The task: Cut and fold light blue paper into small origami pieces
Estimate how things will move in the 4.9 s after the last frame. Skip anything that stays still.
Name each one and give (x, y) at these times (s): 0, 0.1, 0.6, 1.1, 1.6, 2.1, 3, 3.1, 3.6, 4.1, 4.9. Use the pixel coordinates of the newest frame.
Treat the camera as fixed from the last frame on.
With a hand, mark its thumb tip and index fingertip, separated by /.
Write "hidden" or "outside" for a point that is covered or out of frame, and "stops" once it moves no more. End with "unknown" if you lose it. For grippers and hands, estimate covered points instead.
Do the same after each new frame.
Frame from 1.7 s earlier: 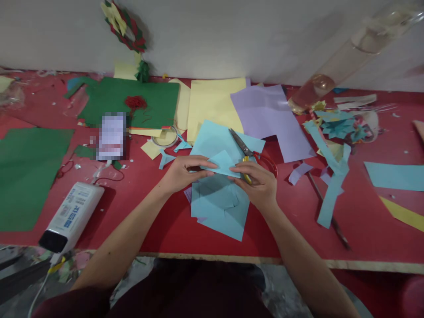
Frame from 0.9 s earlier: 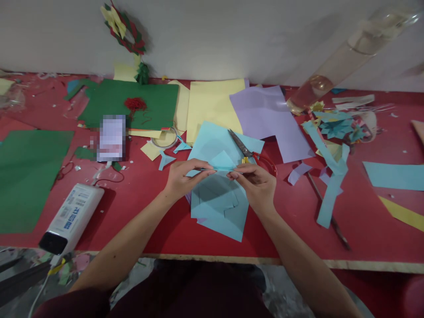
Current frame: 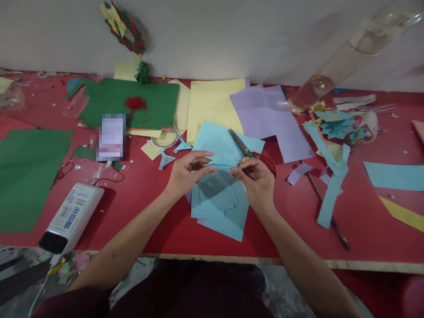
small folded light blue origami piece: (221, 164) (221, 164) (217, 170) (219, 167) (228, 168) (224, 174) (226, 174) (226, 175) (223, 173) stops
left hand: (216, 168)/(213, 157) (219, 171)/(215, 160) (222, 175)/(218, 179) (214, 171)/(218, 182) (223, 175)/(226, 186) (220, 177)/(223, 175) (226, 180)/(225, 174) (226, 179)/(225, 176) (223, 176)/(223, 174) (220, 169)/(223, 173) (227, 178)/(223, 178)
right hand: (232, 168)/(240, 168) (230, 168)/(239, 167) (220, 180)/(225, 171) (229, 172)/(228, 164) (230, 171)/(231, 174) (230, 174)/(229, 180) (220, 180)/(230, 181) (219, 180)/(230, 181) (226, 178)/(228, 179) (226, 176)/(231, 179) (226, 179)/(227, 179)

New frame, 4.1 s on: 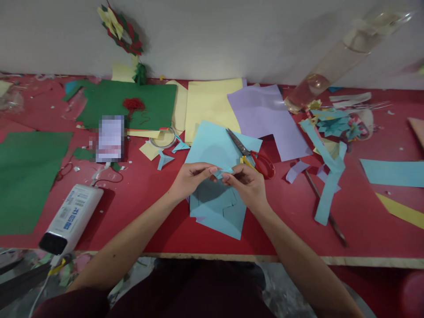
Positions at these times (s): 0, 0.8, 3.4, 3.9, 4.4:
left hand: (217, 168)/(221, 172) (225, 177)/(220, 177) unknown

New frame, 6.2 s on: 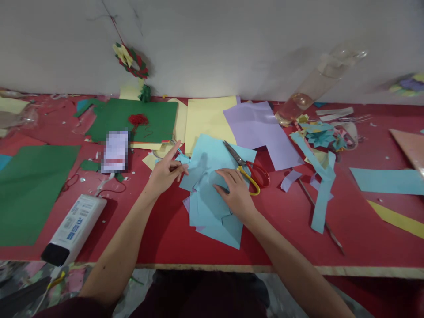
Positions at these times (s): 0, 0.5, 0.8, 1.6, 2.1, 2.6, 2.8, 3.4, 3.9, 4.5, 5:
small light blue paper square: (216, 195) (216, 195) (216, 195) (215, 185) (213, 183) (211, 183) (205, 184) (211, 186) (215, 184) stops
left hand: (188, 165)/(182, 142) (183, 161)/(178, 143) (208, 196)/(211, 177) (211, 184)/(214, 184) (208, 178)/(211, 175) (208, 176)/(208, 174) (205, 175)/(204, 174) (213, 186)/(207, 183) (207, 177)/(215, 172) (211, 183)/(214, 175) (211, 183)/(214, 176)
right hand: (216, 183)/(214, 172) (216, 183)/(214, 172) (218, 182)/(214, 171) (233, 178)/(222, 171) (224, 182)/(221, 172) (223, 183)/(222, 171) (231, 184)/(218, 179) (217, 193)/(218, 195) (221, 181)/(225, 172) (221, 181)/(223, 176) (221, 181)/(222, 177)

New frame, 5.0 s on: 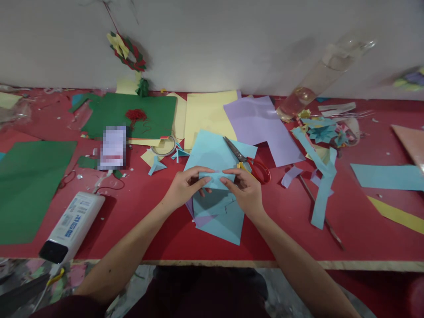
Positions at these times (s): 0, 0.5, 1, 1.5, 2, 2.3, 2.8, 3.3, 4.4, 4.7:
left hand: (211, 179)/(214, 172) (211, 179)/(214, 173) (212, 179)/(214, 174) (212, 179)/(213, 172) (212, 180)/(213, 174) (212, 180)/(213, 174) (213, 177)/(209, 169) (210, 173)/(211, 178) (224, 188)/(223, 194) (229, 190)/(227, 193)

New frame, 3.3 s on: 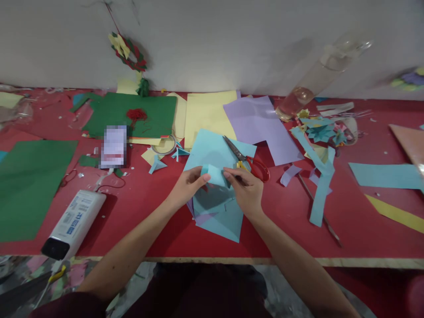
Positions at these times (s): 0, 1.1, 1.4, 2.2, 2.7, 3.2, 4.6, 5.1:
left hand: (210, 171)/(211, 176) (224, 186)/(222, 193) (229, 188)/(226, 192) (218, 177)/(222, 197) (211, 171)/(217, 188) (209, 171)/(209, 183) (205, 170)/(210, 171) (201, 170)/(208, 169)
right hand: (226, 172)/(224, 169) (223, 177)/(220, 174) (223, 175)/(219, 173) (226, 173)/(224, 170) (229, 171)/(226, 168) (222, 176)/(219, 174) (221, 179)/(220, 192) (234, 173)/(221, 187)

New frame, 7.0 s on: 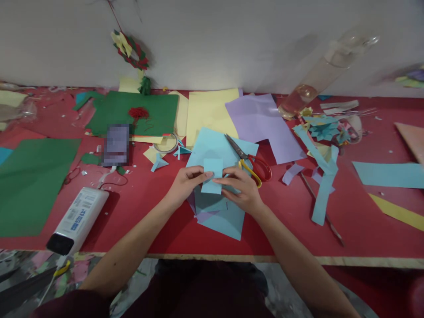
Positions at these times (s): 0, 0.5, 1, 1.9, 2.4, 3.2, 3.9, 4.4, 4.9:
left hand: (214, 173)/(206, 184) (219, 183)/(217, 187) (213, 172)/(211, 176) (206, 180)/(211, 180) (209, 173)/(210, 172) (147, 140)/(131, 125) (211, 172)/(215, 171) (213, 174)/(215, 173) (215, 177)/(216, 174)
right hand: (221, 186)/(211, 183) (224, 178)/(223, 182) (218, 186)/(217, 185) (217, 180)/(219, 180) (215, 187)/(215, 190) (218, 180)/(223, 188) (218, 180)/(221, 187) (220, 176)/(223, 178) (222, 176)/(224, 176)

